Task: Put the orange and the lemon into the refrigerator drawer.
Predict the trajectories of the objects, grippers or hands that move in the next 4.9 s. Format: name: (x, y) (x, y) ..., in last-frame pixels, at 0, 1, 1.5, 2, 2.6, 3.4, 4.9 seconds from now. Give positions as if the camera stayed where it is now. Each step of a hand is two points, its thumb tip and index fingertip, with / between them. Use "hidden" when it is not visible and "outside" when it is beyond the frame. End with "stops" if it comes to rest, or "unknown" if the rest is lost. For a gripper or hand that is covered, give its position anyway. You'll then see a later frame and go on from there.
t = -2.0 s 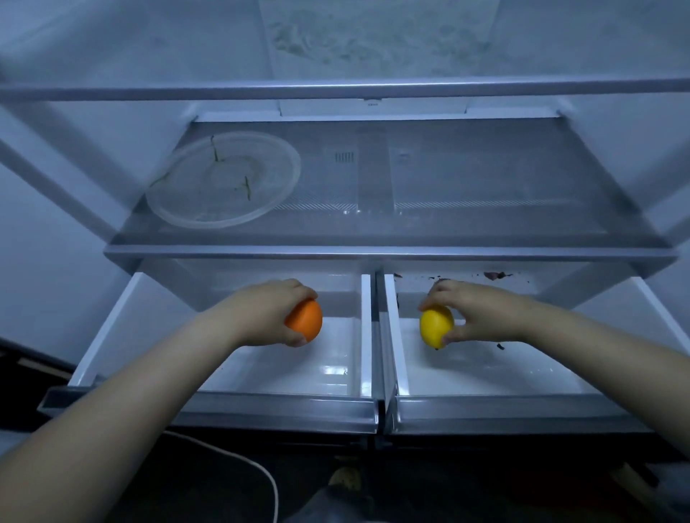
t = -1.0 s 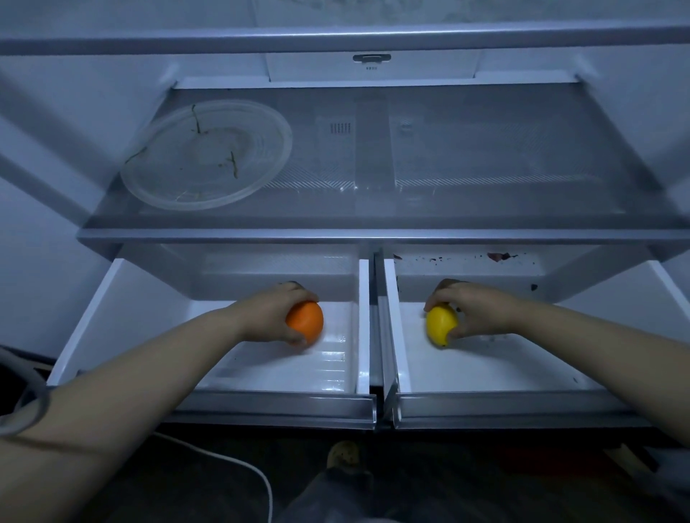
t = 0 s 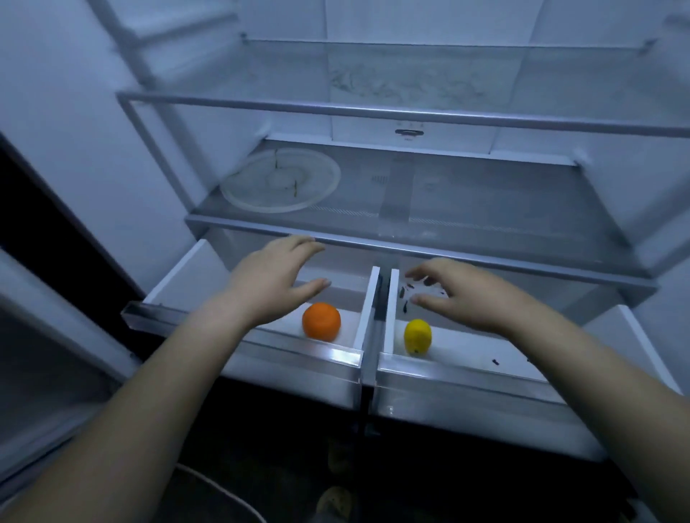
left hand: (328, 277)/(323, 243) outside unknown
right hand: (410, 295)/(405, 274) outside unknown

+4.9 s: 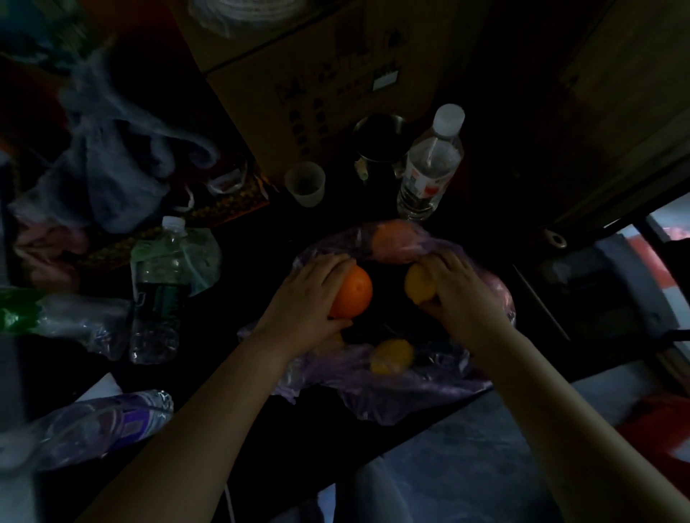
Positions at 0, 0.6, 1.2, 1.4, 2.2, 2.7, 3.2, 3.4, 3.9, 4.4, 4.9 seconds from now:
orange: (349, 290) (306, 392) hidden hidden hidden hidden hidden hidden hidden hidden hidden
lemon: (420, 283) (411, 419) hidden hidden hidden hidden hidden hidden hidden hidden hidden
left hand: (349, 326)/(350, 260) (316, 447)/(311, 338) unknown
right hand: (421, 305)/(418, 254) (394, 435)/(421, 364) unknown

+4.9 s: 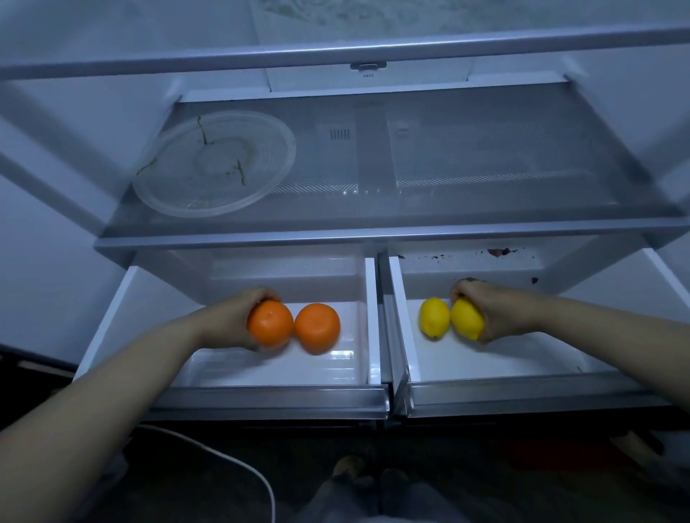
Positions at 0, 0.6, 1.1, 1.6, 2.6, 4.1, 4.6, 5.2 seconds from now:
orange: (270, 324) (276, 331) (270, 348) (270, 348) hidden hidden hidden hidden
lemon: (467, 318) (465, 327) (486, 388) (486, 388) hidden hidden hidden hidden
left hand: (268, 351)/(280, 298) (270, 356)/(285, 301) (272, 319)/(269, 277) (242, 374)/(216, 315) unknown
right hand: (474, 345)/(454, 302) (473, 355)/(448, 308) (446, 329)/(423, 277) (334, 360)/(315, 290) unknown

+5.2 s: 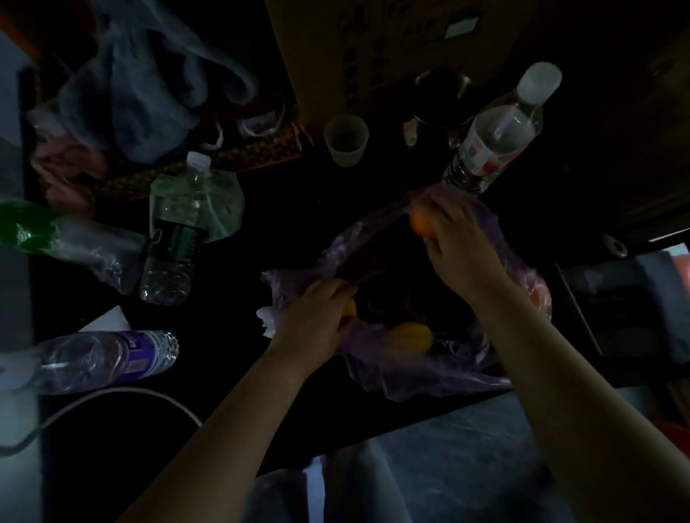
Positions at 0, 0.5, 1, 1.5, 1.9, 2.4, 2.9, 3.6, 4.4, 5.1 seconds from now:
orange: (426, 219) (428, 221) (432, 249) (433, 239) (442, 242) (444, 256) (448, 312) (342, 450) outside hidden
lemon: (348, 308) (348, 310) (359, 308) (361, 305) (358, 317) (363, 311) (363, 332) (260, 435) outside hidden
left hand: (356, 313)/(358, 280) (356, 328)/(358, 278) (369, 328)/(370, 272) (366, 311)/(368, 297) (365, 333)/(365, 282) (379, 336)/(370, 271) (384, 364)/(374, 285) (297, 497)/(283, 376) unknown
right hand: (429, 236)/(423, 201) (434, 245)/(426, 197) (433, 276)/(433, 219) (454, 267)/(420, 235) (444, 273)/(444, 217) (438, 282)/(452, 219) (430, 342)/(471, 267) (306, 471)/(359, 411) unknown

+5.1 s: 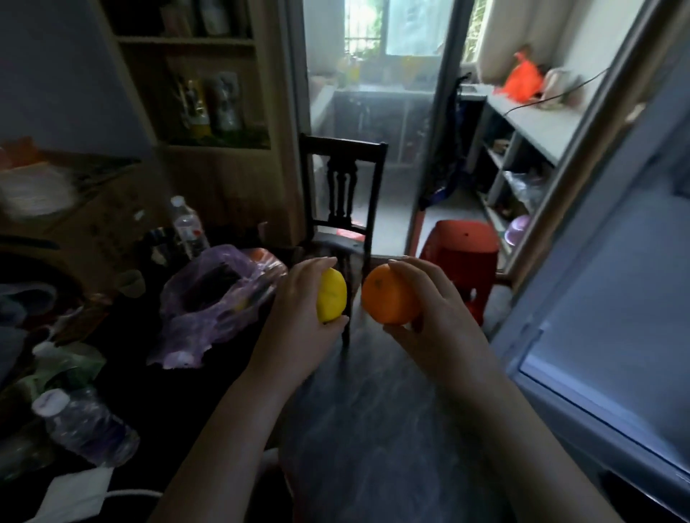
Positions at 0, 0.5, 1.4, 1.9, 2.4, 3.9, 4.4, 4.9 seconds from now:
orange: (390, 294) outside hidden outside outside outside stops
lemon: (331, 294) (647, 418) outside outside outside hidden hidden hidden
left hand: (346, 315)/(336, 257) (682, 466)/outside outside outside outside unknown
right hand: (383, 326)/(393, 257) outside unknown

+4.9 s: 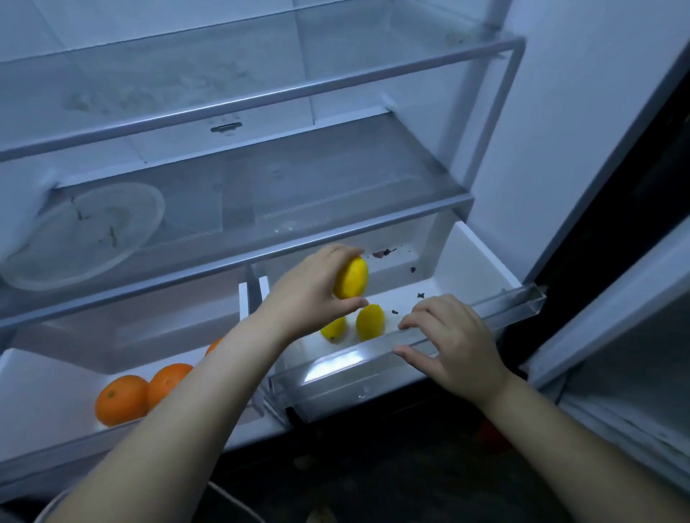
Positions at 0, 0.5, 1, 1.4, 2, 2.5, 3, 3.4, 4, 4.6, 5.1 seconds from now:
lemon: (350, 277) (396, 282) (398, 311) (393, 318) (391, 322) (391, 322) hidden hidden hidden hidden hidden
left hand: (368, 299)/(364, 245) (402, 305)/(408, 261) (402, 330)/(405, 295) (397, 336)/(401, 297) (379, 285)/(380, 253) (322, 319)/(296, 286) outside/(55, 499) unknown
right hand: (393, 338)/(405, 325) (393, 335)/(406, 326) (390, 335)/(405, 325) (390, 337)/(403, 327) (392, 332)/(404, 326) (390, 332)/(393, 321) (254, 417)/(225, 365) outside unknown

